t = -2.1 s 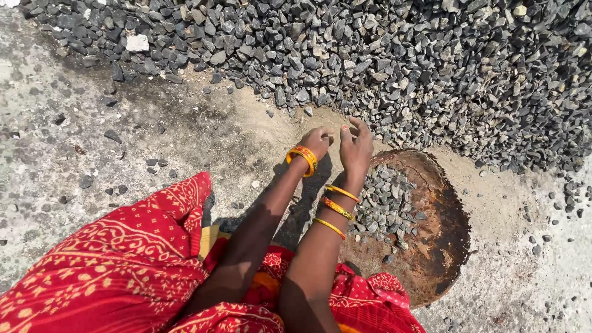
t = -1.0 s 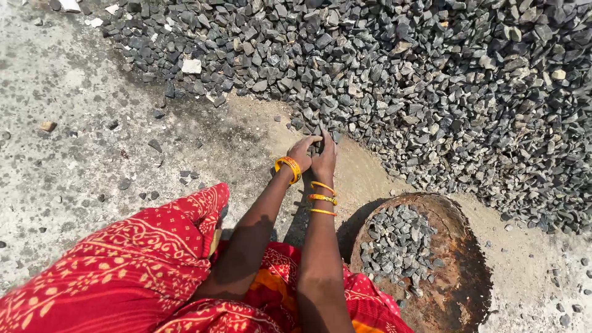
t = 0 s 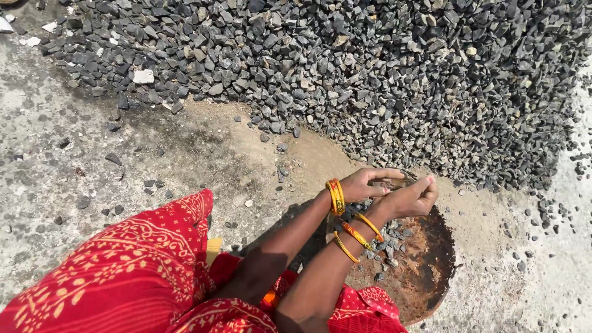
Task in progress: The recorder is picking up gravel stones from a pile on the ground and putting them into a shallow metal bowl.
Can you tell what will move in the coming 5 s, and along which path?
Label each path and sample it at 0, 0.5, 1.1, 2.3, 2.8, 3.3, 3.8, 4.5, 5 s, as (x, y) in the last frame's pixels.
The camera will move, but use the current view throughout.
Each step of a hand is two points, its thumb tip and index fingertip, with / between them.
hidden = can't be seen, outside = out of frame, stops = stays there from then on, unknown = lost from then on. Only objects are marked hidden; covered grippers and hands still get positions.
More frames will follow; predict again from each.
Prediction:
handful of grey gravel: hidden hidden hidden (297, 159) (287, 160) (289, 155) (334, 150) (285, 163) (285, 163)
left hand: (386, 190)/(400, 173) (320, 158)/(322, 154) (281, 165)/(274, 163) (286, 151)/(287, 142) (289, 167)/(285, 156) (279, 153)/(287, 145) (327, 157)/(335, 140) (273, 154)/(267, 146) (269, 154)/(264, 147)
right hand: (429, 177)/(428, 173) (354, 148)/(363, 145) (277, 175)/(285, 174) (289, 171)/(307, 159) (293, 164)/(293, 151) (291, 161)/(292, 143) (338, 155)/(343, 141) (300, 161)/(309, 159) (298, 165)/(301, 153)

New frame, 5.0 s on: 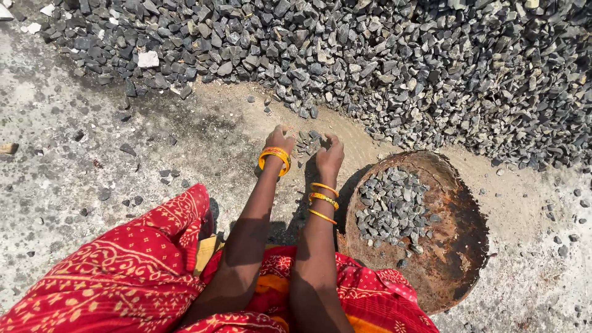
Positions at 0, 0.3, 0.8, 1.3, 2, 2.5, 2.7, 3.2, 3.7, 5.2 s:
handful of grey gravel: (308, 142) (305, 142) (306, 145) (408, 166) hidden hidden hidden hidden hidden hidden
left hand: (292, 135)/(287, 127) (302, 156)/(298, 138) (299, 147)/(305, 132) (387, 176)/(399, 145) (286, 143)/(283, 130) (274, 131)/(273, 132) (295, 141)/(291, 139) (291, 142)/(295, 141) (297, 143)/(298, 145) (323, 106)/(313, 92)
right hand: (323, 148)/(327, 134) (313, 151)/(314, 132) (319, 153)/(312, 137) (429, 165)/(432, 144) (304, 160)/(313, 156) (315, 151)/(316, 147) (309, 154)/(309, 145) (306, 158)/(303, 145) (306, 161)/(304, 151) (311, 147)/(309, 143)

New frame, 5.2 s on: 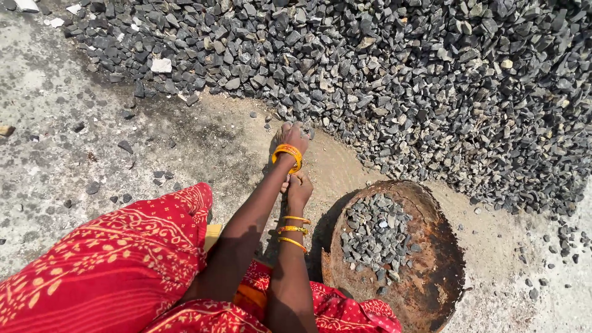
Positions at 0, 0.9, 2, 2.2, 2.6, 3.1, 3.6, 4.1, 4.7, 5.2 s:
handful of grey gravel: hidden (296, 129) (309, 145) (302, 143) (312, 169) (309, 170) (313, 164) (315, 171) (317, 172) (375, 174)
left hand: (308, 135)/(300, 122) (292, 154)/(306, 149) (309, 132)/(303, 123) (296, 132)/(288, 117) (313, 168)/(313, 164) (313, 158)/(307, 157) (302, 144)/(314, 147) (319, 161)/(321, 155) (321, 156)/(324, 154) (381, 178)/(388, 167)
right hand: (294, 173)/(292, 169) (294, 174)/(293, 170) (295, 177)/(293, 173) (294, 176)/(295, 172) (306, 179)/(313, 174) (305, 176)/(311, 167) (327, 169)/(328, 165) (326, 169)/(319, 167) (328, 170)/(322, 166) (388, 176)/(384, 169)

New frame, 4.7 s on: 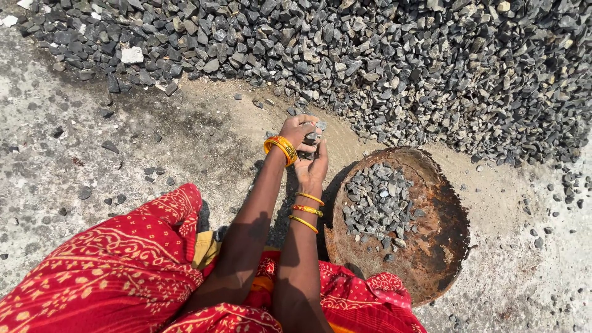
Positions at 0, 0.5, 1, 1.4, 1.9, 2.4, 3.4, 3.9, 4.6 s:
handful of grey gravel: (311, 142) (371, 138) hidden hidden hidden hidden hidden hidden hidden
handful of grey gravel: hidden hidden hidden hidden hidden (305, 140) (315, 149) (306, 144) (311, 145)
left hand: (314, 124)/(317, 122) (377, 142)/(383, 129) (339, 125)/(342, 120) (325, 125)/(328, 122) (274, 124)/(269, 120) (310, 140)/(307, 131) (309, 148)/(316, 138) (300, 144)/(308, 131) (310, 122)/(311, 117)
right hand: (323, 139)/(316, 135) (384, 139)/(380, 132) (484, 186)/(509, 200) (401, 139)/(423, 126) (314, 146)/(335, 135) (301, 150)/(312, 138) (313, 156)/(321, 144) (313, 147)/(313, 139) (328, 141)/(318, 136)

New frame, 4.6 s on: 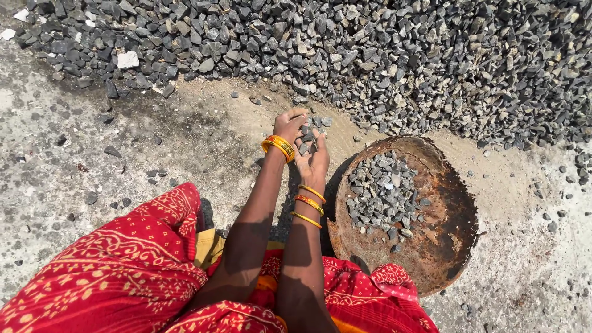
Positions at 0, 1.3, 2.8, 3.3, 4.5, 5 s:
handful of grey gravel: hidden (311, 129) (301, 135) (300, 141) hidden hidden
left hand: (304, 115)/(305, 110) (289, 131)/(285, 129) (294, 131)/(298, 124) (295, 134)/(298, 133) (287, 103)/(289, 99) (279, 122)/(266, 117)
right hand: (323, 133)/(313, 129) (326, 134)/(336, 123) (307, 133)/(307, 123) (310, 134)/(307, 127) (408, 169)/(399, 134) (320, 109)/(326, 103)

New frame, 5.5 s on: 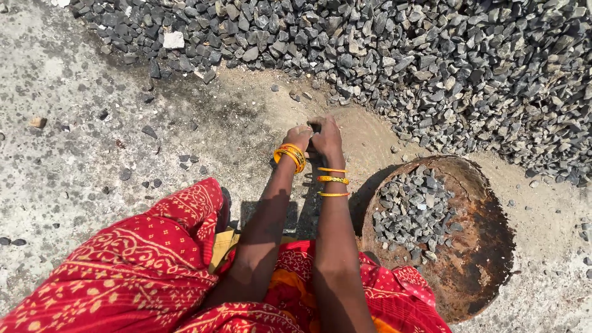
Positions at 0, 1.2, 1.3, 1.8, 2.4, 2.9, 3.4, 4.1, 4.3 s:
handful of grey gravel: (314, 129) (334, 142) (333, 143) (459, 174) hidden hidden hidden hidden hidden
handful of grey gravel: hidden hidden hidden hidden (334, 135) (332, 144) (329, 152) (452, 176) hidden
left hand: (310, 128)/(311, 128) (334, 128)/(339, 119) (334, 127)/(340, 118) (317, 121)/(320, 116) (330, 140)/(335, 126) (322, 147)/(318, 142) (326, 140)/(324, 141) (324, 141)/(315, 133) (331, 169)/(320, 145)
right hand: (318, 133)/(313, 121) (348, 134)/(342, 131) (348, 133)/(339, 132) (464, 188)/(455, 145) (348, 156)/(352, 142) (328, 163)/(328, 147) (326, 155)/(329, 144) (454, 172)/(439, 141) (389, 135)/(387, 128)

